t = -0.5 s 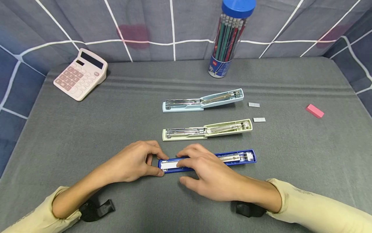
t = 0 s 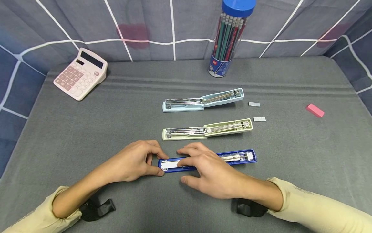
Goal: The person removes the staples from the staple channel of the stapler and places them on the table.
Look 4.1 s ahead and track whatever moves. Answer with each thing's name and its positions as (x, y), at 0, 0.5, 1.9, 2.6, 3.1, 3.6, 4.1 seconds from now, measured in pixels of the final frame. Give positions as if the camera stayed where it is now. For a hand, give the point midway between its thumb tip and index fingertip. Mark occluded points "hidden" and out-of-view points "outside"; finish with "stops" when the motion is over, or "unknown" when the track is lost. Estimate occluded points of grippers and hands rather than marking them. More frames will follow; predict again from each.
silver strip of staples: (170, 165) (170, 165) (171, 164) (177, 162) (192, 153) (217, 148) (250, 143)
right hand: (177, 176) (177, 176) (164, 171) (169, 164) (182, 158) (210, 152) (244, 149)

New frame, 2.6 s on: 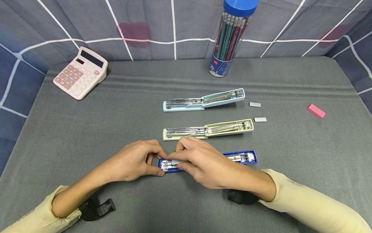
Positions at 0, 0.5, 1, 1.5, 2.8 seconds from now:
silver strip of staples: (178, 162) (193, 153) (218, 149) (251, 143) (266, 141)
right hand: (170, 164) (183, 159) (211, 153) (245, 150) (262, 143)

